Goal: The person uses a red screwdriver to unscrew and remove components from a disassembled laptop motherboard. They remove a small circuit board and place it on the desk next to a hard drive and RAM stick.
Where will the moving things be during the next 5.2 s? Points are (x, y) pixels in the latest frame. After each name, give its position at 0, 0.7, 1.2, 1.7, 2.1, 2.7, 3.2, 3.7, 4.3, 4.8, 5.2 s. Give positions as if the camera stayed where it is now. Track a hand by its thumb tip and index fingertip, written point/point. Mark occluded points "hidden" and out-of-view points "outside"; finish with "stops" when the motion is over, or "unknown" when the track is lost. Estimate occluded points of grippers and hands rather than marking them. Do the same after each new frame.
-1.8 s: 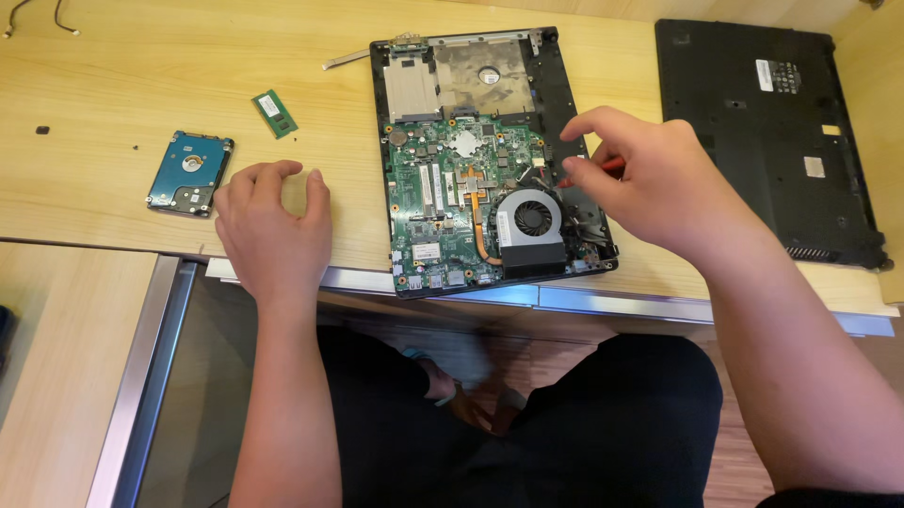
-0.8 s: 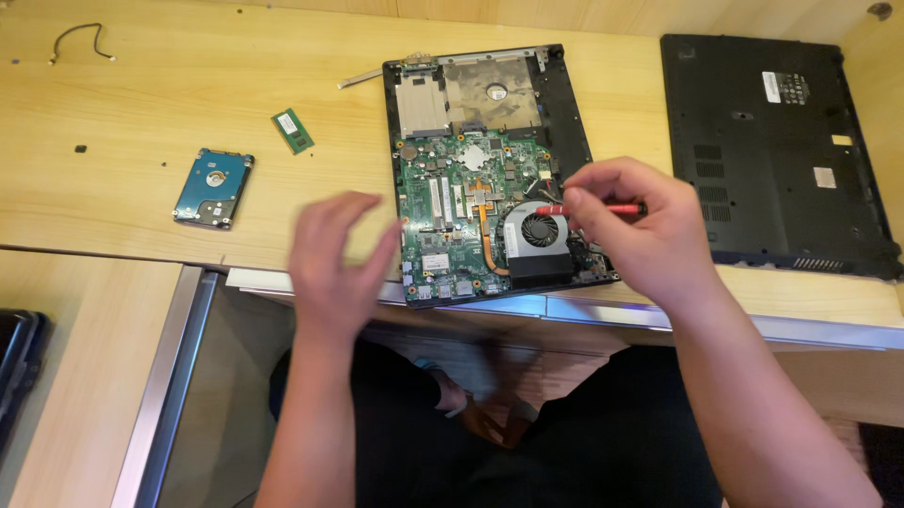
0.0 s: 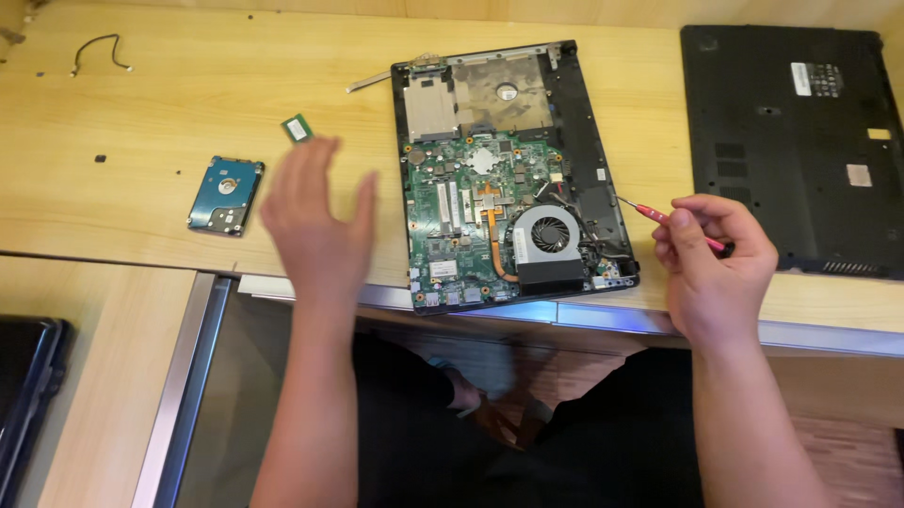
red screwdriver: (670, 223) (653, 226) (653, 226) (659, 224) (657, 222) (643, 239) (598, 314) (629, 285) (599, 320) (644, 292) (662, 284)
open laptop chassis with motherboard and fan: (510, 176) (507, 173) (510, 170) (508, 167) (512, 165) (505, 170) (507, 172) (506, 176) (509, 179) (531, 188) (531, 186)
left hand: (369, 176)/(336, 143) (563, 298)/(509, 215) (555, 310)/(577, 241) (563, 306)/(565, 242) (558, 273)/(577, 217) (526, 292)/(500, 271) (531, 310)/(520, 282) (514, 295)/(494, 263) (483, 310)/(482, 273) (518, 333)/(494, 251) (505, 322)/(491, 251)
right hand: (676, 212)/(677, 204) (657, 217)/(657, 214) (658, 217)/(657, 214) (662, 209)/(663, 205) (662, 210)/(661, 207) (620, 241)/(628, 229) (567, 291)/(579, 274) (604, 272)/(613, 253) (593, 294)/(594, 280) (657, 303)/(653, 272) (673, 298)/(676, 297)

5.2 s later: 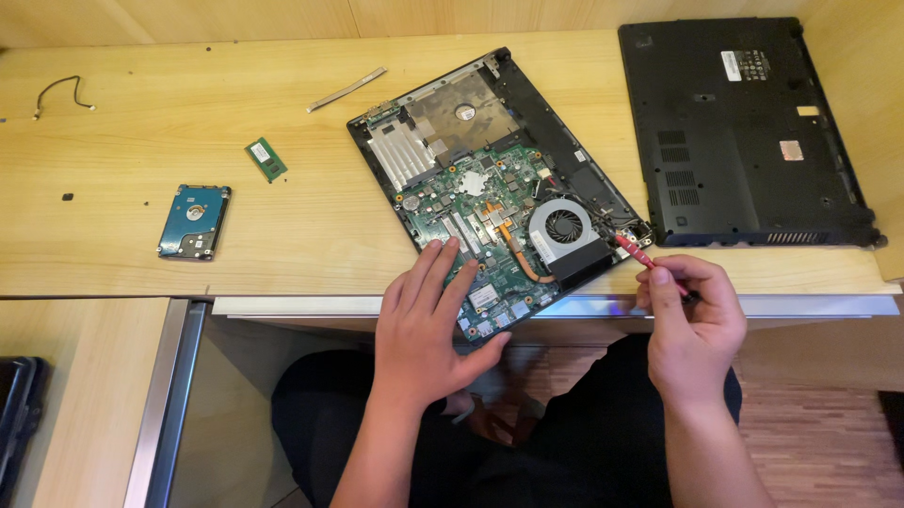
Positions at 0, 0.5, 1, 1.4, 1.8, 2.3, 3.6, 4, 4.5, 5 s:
red screwdriver: (644, 258) (670, 270) (661, 264) (623, 219) (512, 195) (519, 199) (505, 222) (504, 224) (510, 214) (473, 209)
open laptop chassis with motherboard and fan: (499, 195) (478, 189) (474, 193) stops
left hand: (506, 330)/(476, 265) (448, 306)/(428, 246) (448, 279)/(439, 222) (446, 272)/(437, 220) (451, 273)/(449, 227) (447, 267)/(449, 227) (442, 266)/(433, 213) (440, 267)/(429, 216) stops
right hand: (658, 269)/(660, 267) (664, 265)/(686, 273) (671, 255)/(678, 267) (578, 264)/(575, 259) (479, 251)/(497, 253) (485, 249)/(494, 250) (512, 195)/(512, 218) (510, 196)/(513, 220) (479, 207)/(494, 212) (462, 217)/(469, 216)

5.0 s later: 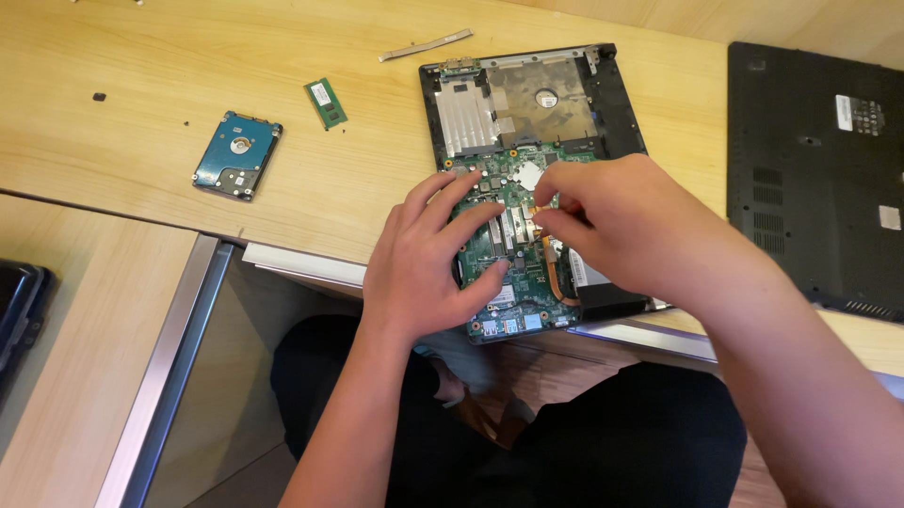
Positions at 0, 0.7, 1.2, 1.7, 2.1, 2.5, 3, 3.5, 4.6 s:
red screwdriver: (554, 209) (539, 210) (556, 218) (612, 216) (661, 215) (713, 213) (703, 235) (713, 230) (711, 227)
left hand: (503, 262)/(501, 210) (502, 262)/(502, 207) (502, 264)/(501, 209) (493, 267)/(491, 197) (484, 262)/(482, 204) (480, 255)/(494, 229) (462, 227)/(458, 181) (492, 213)/(466, 182) (573, 273)/(499, 164)
right hand: (541, 215)/(544, 215) (535, 228)/(581, 239) (560, 223)/(559, 239) (546, 223)/(581, 245) (553, 236)/(571, 246) (691, 210)/(699, 202) (694, 233)/(698, 223) (710, 234)/(710, 219) (713, 237)/(696, 222)

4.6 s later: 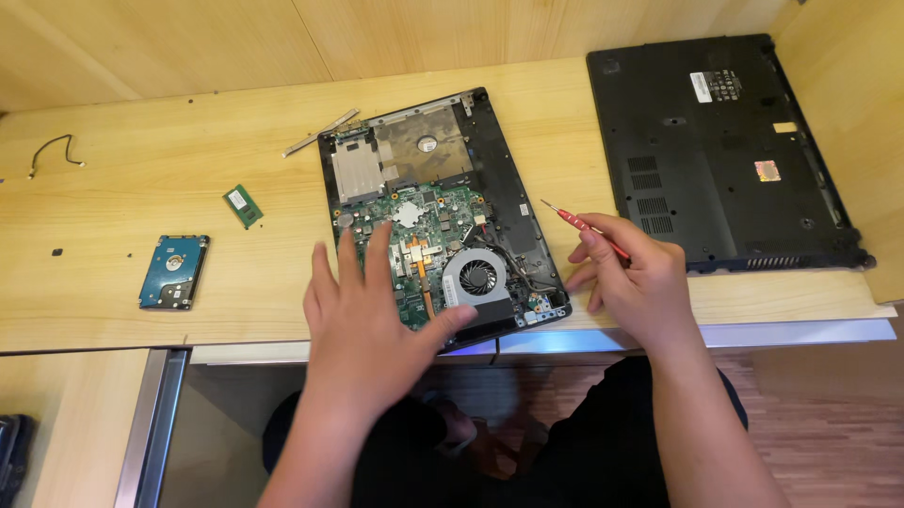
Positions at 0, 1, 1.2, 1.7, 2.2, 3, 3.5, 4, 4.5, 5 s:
open laptop chassis with motherboard and fan: (438, 223) (443, 208) (443, 208) (444, 217) (472, 244) stops
left hand: (471, 304)/(384, 223) (500, 343)/(455, 261) (491, 343)/(472, 237) (486, 364)/(469, 264) (486, 285)/(493, 267) (493, 286)/(487, 285) (492, 289)/(488, 288) (501, 294)/(490, 278) (502, 288)/(491, 273) (499, 289)/(495, 268)

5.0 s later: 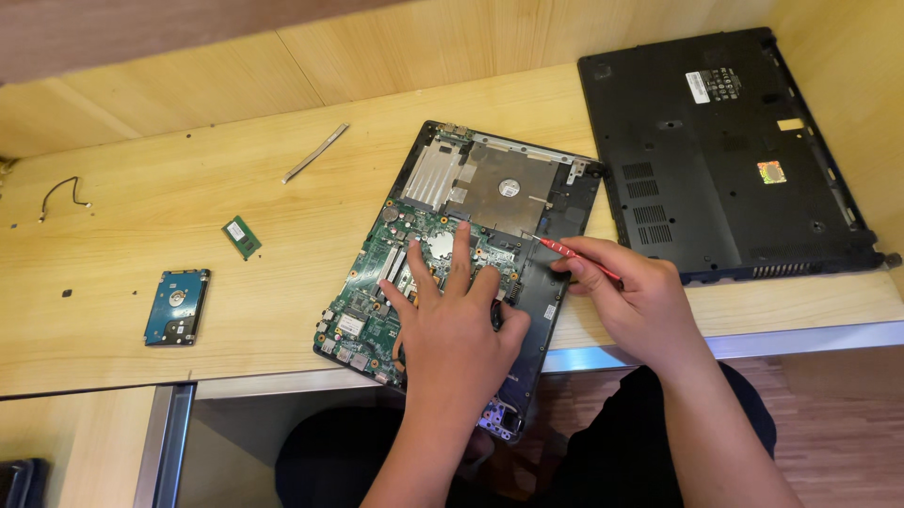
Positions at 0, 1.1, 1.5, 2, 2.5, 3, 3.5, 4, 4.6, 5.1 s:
left hand: (496, 312)/(490, 290) (497, 313)/(492, 312) (500, 308)/(490, 299) (520, 307)/(516, 283) (512, 296)/(511, 289) (459, 405)/(392, 348) (453, 403)/(391, 363) (471, 403)/(392, 345) (461, 405)/(403, 351) (455, 429)/(401, 355)

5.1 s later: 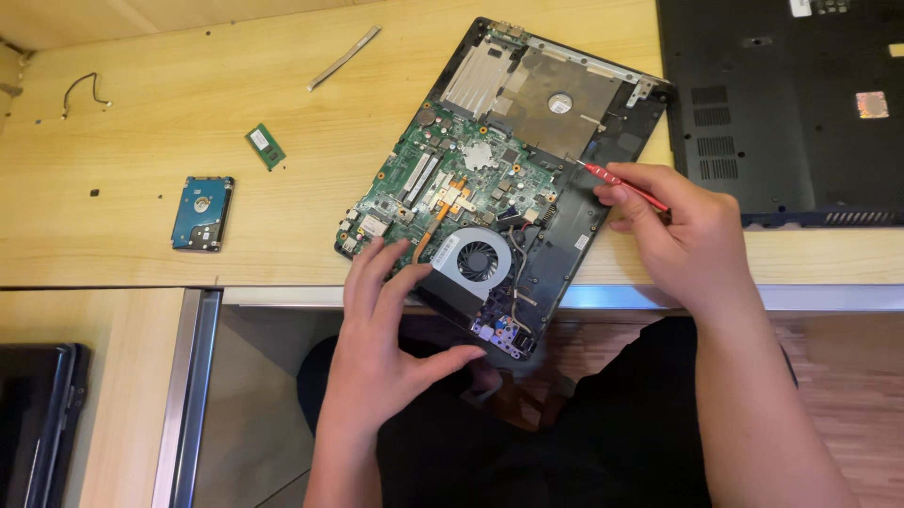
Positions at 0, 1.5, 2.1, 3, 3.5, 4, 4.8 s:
red screwdriver: (623, 185) (624, 183) (624, 183) (620, 183) (637, 176) (622, 258) (645, 253)
open laptop chassis with motherboard and fan: (503, 185) (488, 192) (493, 187) (490, 187) (498, 184) (518, 183) (525, 179)
left hand: (478, 349)/(428, 271) (498, 315)/(483, 327) (496, 319)/(487, 323) (456, 354)/(463, 237) (444, 305)/(362, 228) (472, 330)/(422, 287) (449, 310)/(429, 308)
right hand: (617, 193)/(606, 176) (616, 188)/(609, 171) (617, 188)/(607, 172) (614, 188)/(603, 171) (636, 185)/(628, 164) (621, 292)/(606, 273) (584, 312)/(623, 245)

